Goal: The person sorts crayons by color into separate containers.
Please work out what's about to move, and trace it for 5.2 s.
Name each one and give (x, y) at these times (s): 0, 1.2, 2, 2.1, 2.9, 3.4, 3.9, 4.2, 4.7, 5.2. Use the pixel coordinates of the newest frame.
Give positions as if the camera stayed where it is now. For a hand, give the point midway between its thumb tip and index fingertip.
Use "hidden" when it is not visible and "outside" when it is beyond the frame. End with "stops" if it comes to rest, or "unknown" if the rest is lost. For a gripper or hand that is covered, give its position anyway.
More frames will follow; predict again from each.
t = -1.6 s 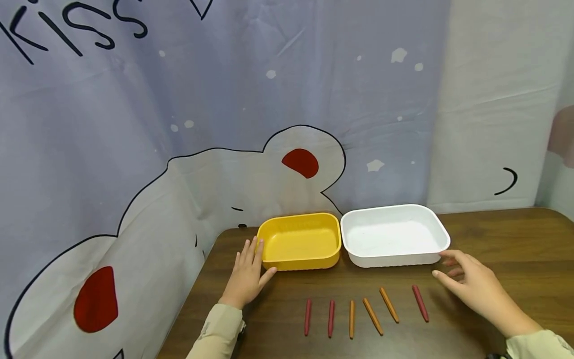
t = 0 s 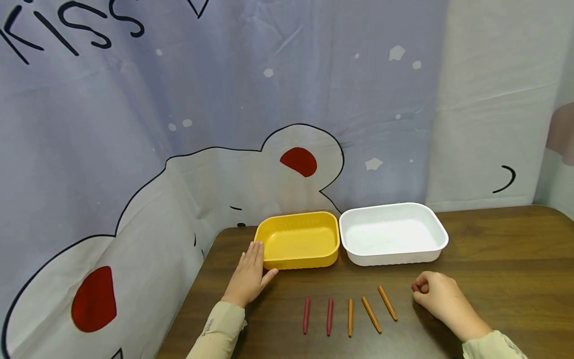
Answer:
red crayon: (415, 288) (418, 293) (406, 266) (405, 262) (391, 234) (373, 233) (363, 239) (351, 243) stops
right hand: (409, 287) (406, 279) (395, 253) (393, 249) (381, 225) (364, 225) (357, 231) (356, 232) (357, 229) (362, 230)

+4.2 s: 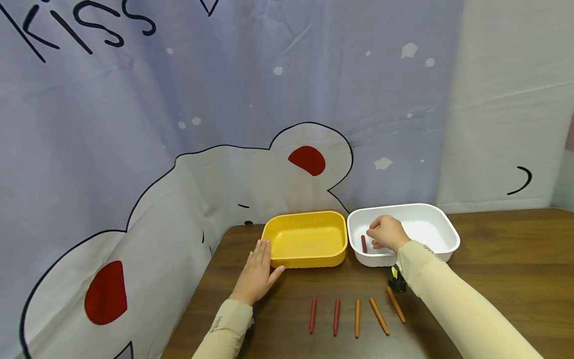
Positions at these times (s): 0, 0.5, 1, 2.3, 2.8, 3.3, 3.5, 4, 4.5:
orange crayon: (396, 305) (396, 305) (396, 305) (396, 305) (397, 305) (396, 305) (397, 305) (392, 293) (389, 288)
right hand: (364, 232) (365, 229) (370, 230) (386, 274) (387, 286) (385, 291) (386, 292) (386, 291) (384, 287)

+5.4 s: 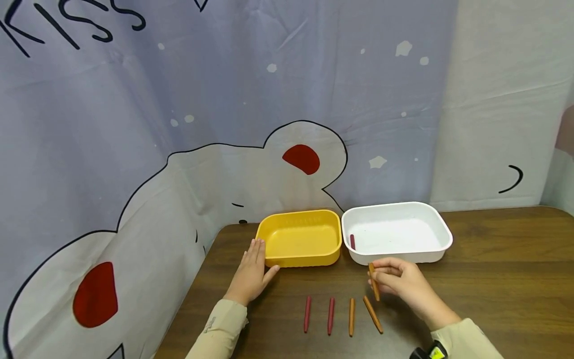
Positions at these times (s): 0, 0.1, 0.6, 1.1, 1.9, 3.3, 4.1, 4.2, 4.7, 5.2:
orange crayon: (374, 282) (372, 278) (355, 259) (335, 245) (322, 235) (318, 244) stops
right hand: (367, 268) (365, 265) (350, 247) (328, 235) (316, 227) (323, 236) (347, 265) (350, 269) (359, 287) (362, 299)

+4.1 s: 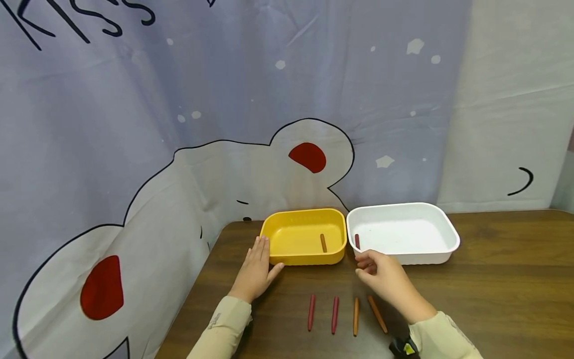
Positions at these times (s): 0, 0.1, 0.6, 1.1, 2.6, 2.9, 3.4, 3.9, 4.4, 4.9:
orange crayon: (378, 314) (378, 314) (378, 314) (379, 315) (378, 305) (375, 304) (370, 298) (360, 281) (349, 261) (339, 245)
right hand: (353, 264) (356, 269) (364, 287) (368, 300) (367, 295) (364, 290) (360, 283) (350, 267) (341, 249) (331, 234)

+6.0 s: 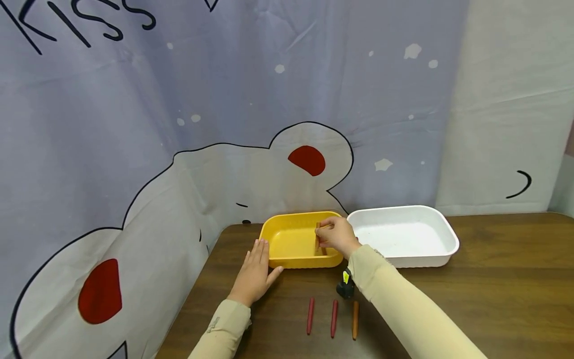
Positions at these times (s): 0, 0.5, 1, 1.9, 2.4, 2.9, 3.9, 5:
orange crayon: (317, 237) (316, 242) (311, 248) stops
orange crayon: (355, 320) (355, 320) (355, 320) (355, 320) (355, 320) (355, 320) (358, 321) (353, 307)
right hand: (314, 229) (313, 232) (314, 231) (335, 254) (346, 279) (354, 297) (354, 304) (346, 289)

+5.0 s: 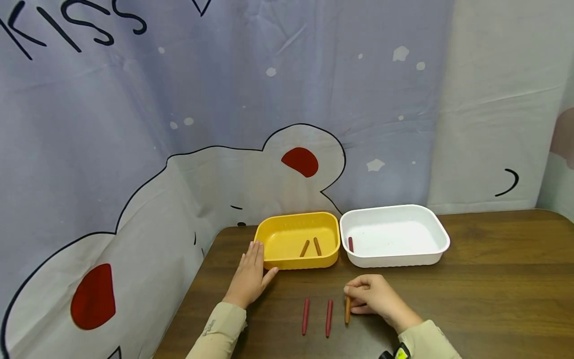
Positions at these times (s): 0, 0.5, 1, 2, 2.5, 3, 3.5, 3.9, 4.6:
orange crayon: (347, 306) (345, 294) (340, 288) (314, 249) (308, 240) (301, 243) (293, 248) stops
right hand: (340, 288) (338, 276) (334, 271) (310, 235) (304, 229) (300, 232) (301, 232) (303, 238) (319, 261)

